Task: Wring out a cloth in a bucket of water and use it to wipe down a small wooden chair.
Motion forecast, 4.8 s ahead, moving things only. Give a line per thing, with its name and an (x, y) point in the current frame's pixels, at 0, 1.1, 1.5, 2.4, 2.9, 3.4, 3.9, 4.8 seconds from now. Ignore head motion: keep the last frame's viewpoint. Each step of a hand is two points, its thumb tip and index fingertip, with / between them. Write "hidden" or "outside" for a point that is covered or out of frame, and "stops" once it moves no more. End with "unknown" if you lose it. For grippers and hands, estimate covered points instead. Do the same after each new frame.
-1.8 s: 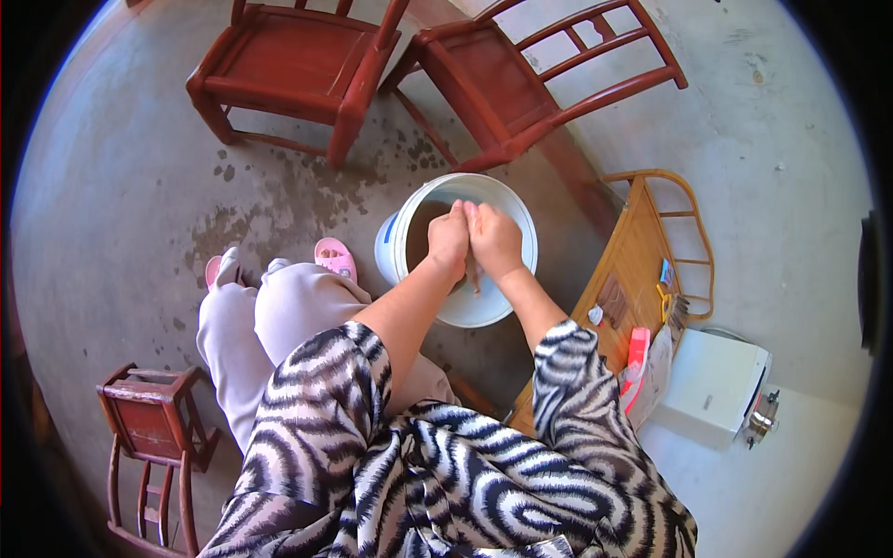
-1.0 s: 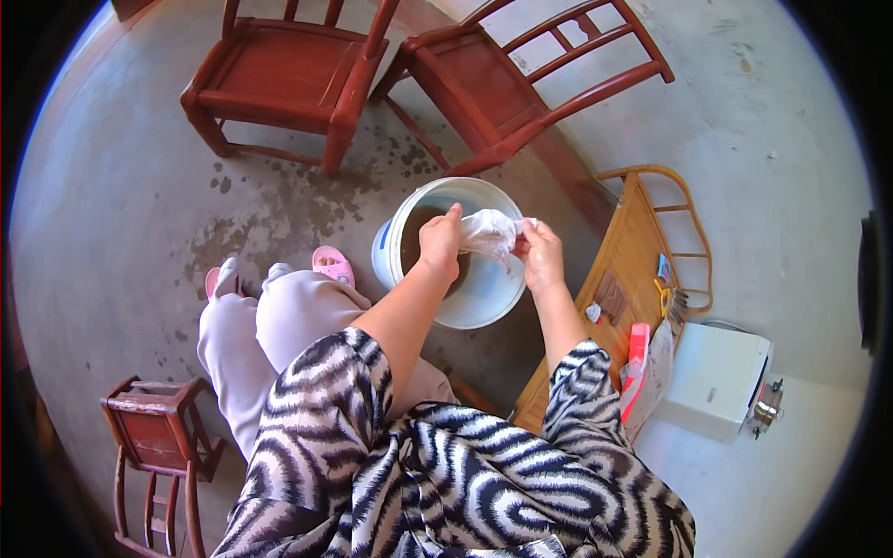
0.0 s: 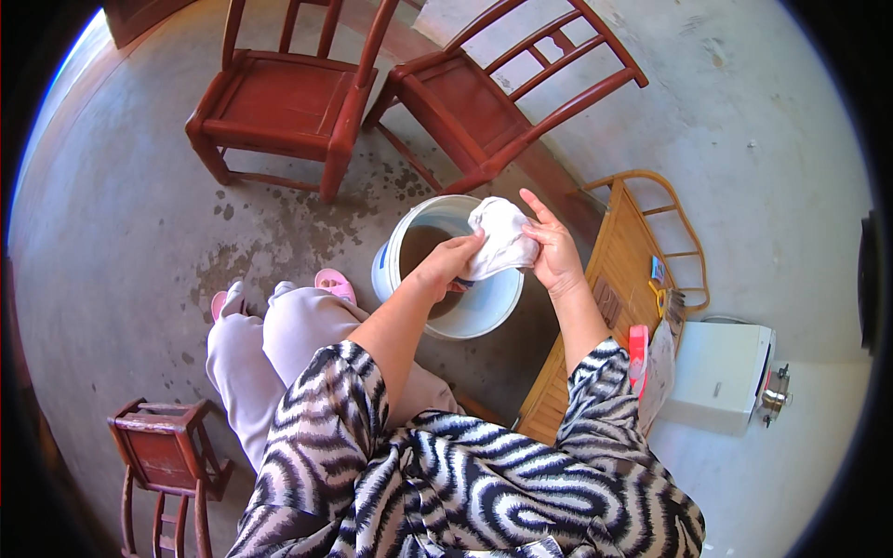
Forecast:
white cloth with blue trim: (501, 237) (497, 237) (471, 241) (485, 250) (481, 247) (485, 246) (507, 236) (493, 241)
left hand: (485, 238)/(485, 249) (476, 236)/(467, 231) (448, 227)/(457, 231) (472, 228)/(475, 242) (462, 225)/(466, 231) (462, 224)/(468, 228) (496, 238)/(495, 244) (476, 237)/(474, 236)
right hand: (524, 226)/(520, 191) (524, 241)/(517, 231) (485, 227)/(481, 228) (503, 209)/(486, 233) (502, 238)/(494, 235) (512, 233)/(507, 221) (528, 220)/(513, 212) (517, 216)/(510, 217)

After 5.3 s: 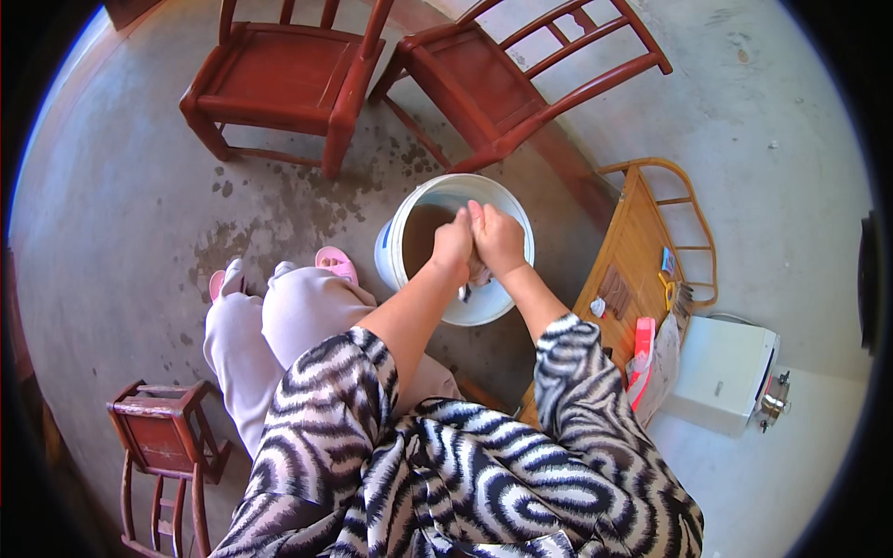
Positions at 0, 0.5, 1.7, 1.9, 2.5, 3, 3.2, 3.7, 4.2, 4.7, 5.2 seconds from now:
white cloth with blue trim: (477, 269) (457, 246) (460, 244) (463, 242) (469, 238) (474, 237) (476, 234) (463, 229) (480, 235) (476, 230) (442, 215)
left hand: (459, 206)/(481, 224) (437, 220)/(457, 238) (434, 221)/(451, 240) (439, 220)/(457, 229) (458, 219)/(470, 228) (453, 213)/(469, 226) (440, 208)/(460, 225) (456, 211)/(470, 221) (451, 201)/(468, 215) stops
right hand: (469, 207)/(480, 223) (455, 213)/(458, 233) (468, 215)/(459, 227) (452, 220)/(456, 241) (472, 209)/(480, 230) (479, 210)/(477, 230) (503, 198)/(489, 215) (464, 204)/(472, 221) (490, 203)/(480, 222) (485, 199)/(477, 216) (448, 217)/(457, 232)

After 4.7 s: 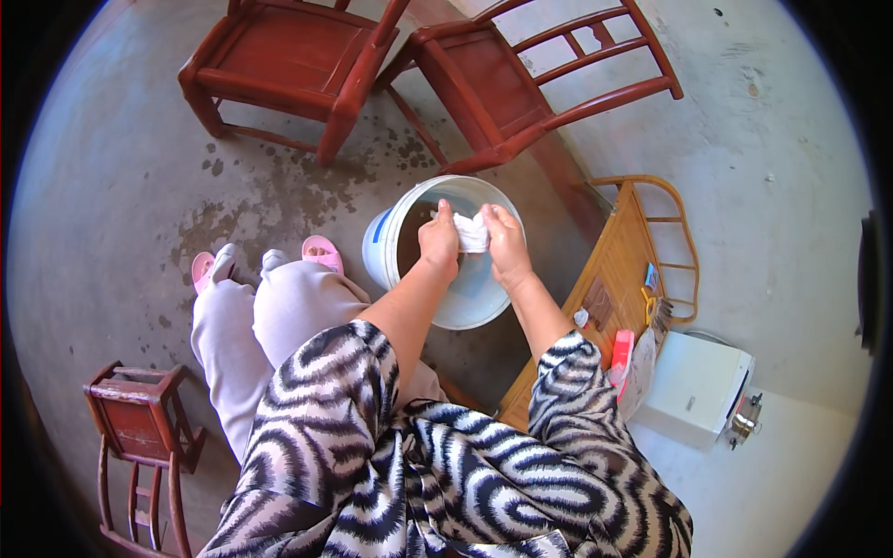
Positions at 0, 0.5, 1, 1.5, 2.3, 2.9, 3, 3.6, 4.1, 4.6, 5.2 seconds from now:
white cloth with blue trim: (472, 233) (439, 214) (470, 238) (475, 240) (462, 231) (453, 218) (456, 220) (471, 239) (481, 234) (491, 229) (475, 238)
left hand: (445, 199)/(463, 220) (447, 205)/(461, 219) (442, 202)/(459, 216) (443, 209)/(461, 222) (446, 204)/(463, 214) (440, 206)/(457, 221) (445, 202)/(463, 215) (441, 200)/(462, 212) (435, 204)/(457, 211) (483, 213)/(484, 218) (466, 212)/(476, 223)
right hand: (485, 204)/(475, 219) (446, 218)/(452, 233) (481, 228)/(475, 233) (477, 227)/(477, 234) (468, 207)/(473, 226) (437, 226)/(452, 245) (459, 208)/(467, 227) (481, 206)/(473, 228) (444, 217)/(455, 237) (520, 187)/(504, 203) (480, 201)/(488, 216)

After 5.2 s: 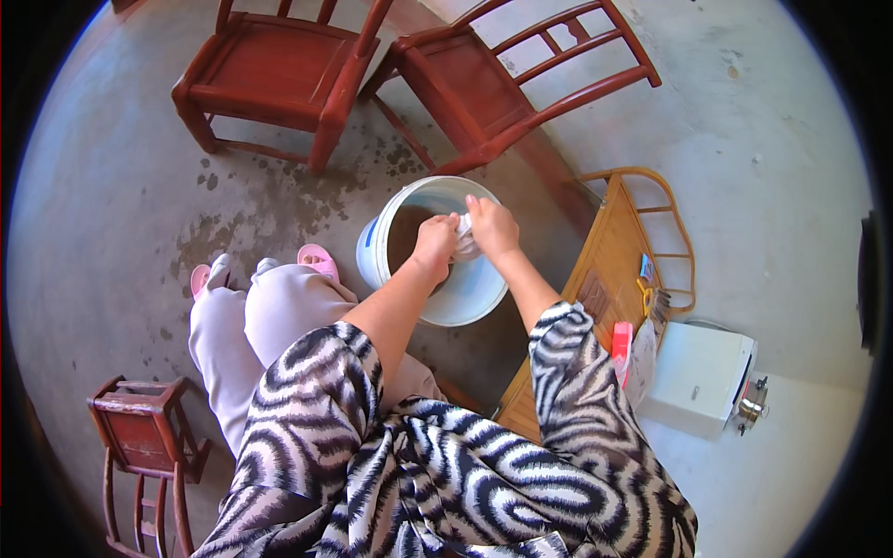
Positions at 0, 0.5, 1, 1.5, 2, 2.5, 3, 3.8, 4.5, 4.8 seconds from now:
white cloth with blue trim: (465, 236) (488, 218) (496, 211) (487, 213) (486, 225) (501, 232) (493, 213) (449, 262) (432, 245) (429, 267)
left hand: (455, 211)/(465, 221) (484, 234)/(485, 206) (483, 218)/(483, 212) (457, 189)/(460, 188) (452, 187)/(453, 186) (484, 240)/(482, 204) (476, 195)/(480, 201) (445, 205)/(459, 215) (421, 213)/(425, 216) (415, 222)/(420, 226)
right hand: (468, 200)/(477, 214) (507, 188)/(482, 197) (505, 209)/(495, 197) (517, 203)/(513, 199) (525, 223)/(518, 202) (532, 224)/(527, 204) (526, 195)/(518, 197) (444, 207)/(448, 222) (432, 261)/(438, 255) (431, 259)/(434, 258)

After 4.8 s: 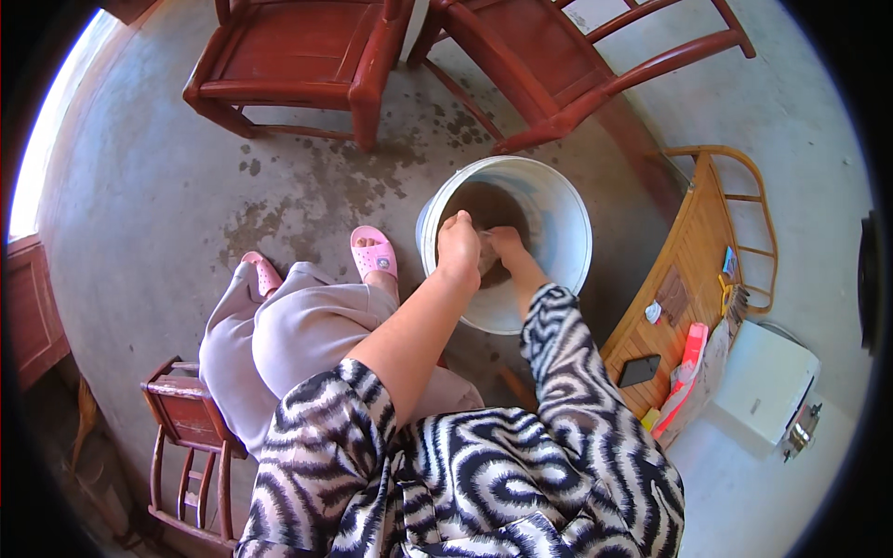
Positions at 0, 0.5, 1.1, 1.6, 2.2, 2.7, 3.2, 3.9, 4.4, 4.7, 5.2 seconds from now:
white cloth with blue trim: (486, 251) (494, 241) (493, 216) (515, 231) (501, 216) (519, 235) (495, 215) (525, 231) (519, 241) stops
left hand: (462, 209)/(470, 211) (467, 208)/(482, 227) (474, 202)/(495, 209) (475, 196)/(494, 207) (477, 198)/(501, 205) (508, 198)/(527, 211) (484, 197)/(504, 207) (505, 205)/(523, 216) (508, 200)/(526, 218) (494, 201)/(509, 215) (492, 193)/(509, 211)
right hand: (490, 237)/(494, 235) (509, 220)/(504, 226) (487, 223)/(493, 243) (548, 195)/(535, 209) (486, 221)/(496, 239) (539, 188)/(517, 210) (481, 230)/(492, 236) (545, 193)/(530, 214) (512, 198)/(521, 217) (485, 211)/(499, 231) (548, 187)/(529, 212)

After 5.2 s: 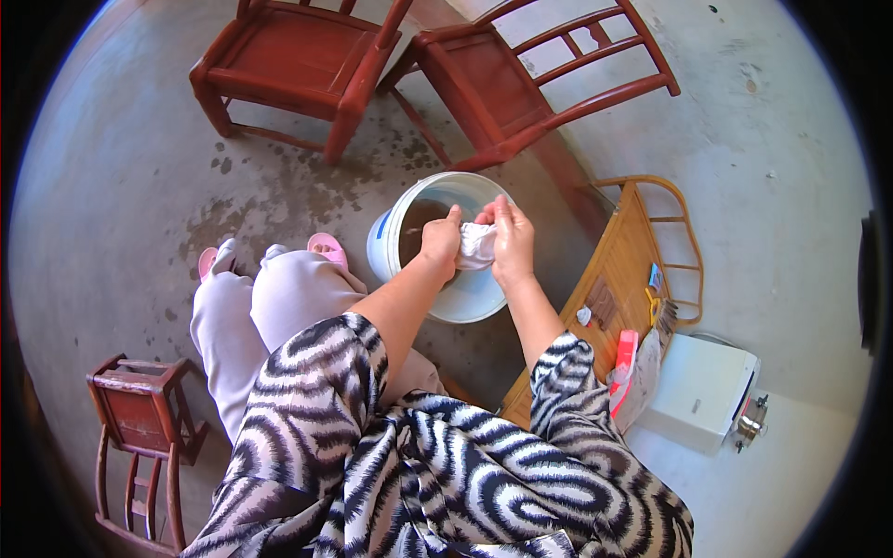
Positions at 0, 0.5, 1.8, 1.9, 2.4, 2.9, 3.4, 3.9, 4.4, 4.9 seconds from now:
white cloth with blue trim: (476, 246) (466, 252) (496, 217) (498, 218) (505, 210) (512, 225) (438, 253) (422, 246) (430, 262) (461, 232)
left hand: (455, 203)/(468, 220) (462, 207)/(476, 221) (445, 205)/(458, 200) (443, 201)/(457, 192) (463, 191)/(461, 197) (438, 202)/(448, 215) (433, 180)/(435, 174) (405, 161)/(412, 158) (413, 169)/(425, 167) (438, 217)/(450, 235)
right hand: (505, 196)/(488, 216) (464, 205)/(469, 227) (537, 206)/(532, 207) (543, 206)/(537, 208) (553, 220)/(553, 222) (564, 205)/(565, 207) (465, 258)/(460, 251) (417, 247)/(419, 239) (442, 253)/(453, 250) (482, 259)/(488, 252)

